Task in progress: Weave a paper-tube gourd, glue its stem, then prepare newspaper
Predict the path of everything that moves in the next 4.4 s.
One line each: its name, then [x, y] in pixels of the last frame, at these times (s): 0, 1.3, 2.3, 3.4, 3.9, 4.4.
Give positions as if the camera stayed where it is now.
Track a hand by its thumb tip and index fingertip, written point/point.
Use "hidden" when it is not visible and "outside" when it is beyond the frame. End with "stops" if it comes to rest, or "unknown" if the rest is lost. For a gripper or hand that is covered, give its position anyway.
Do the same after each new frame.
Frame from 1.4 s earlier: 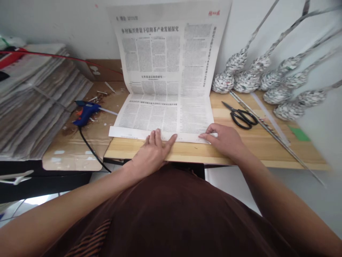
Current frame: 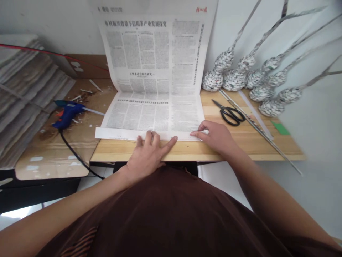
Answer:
left hand: [162, 161]/[176, 138] [169, 154]/[184, 137] [169, 153]/[182, 136] [161, 166]/[158, 138] stops
right hand: [192, 133]/[199, 134] [197, 144]/[194, 134] [194, 160]/[204, 138] [169, 165]/[172, 138] [173, 159]/[171, 152] [179, 160]/[173, 161]

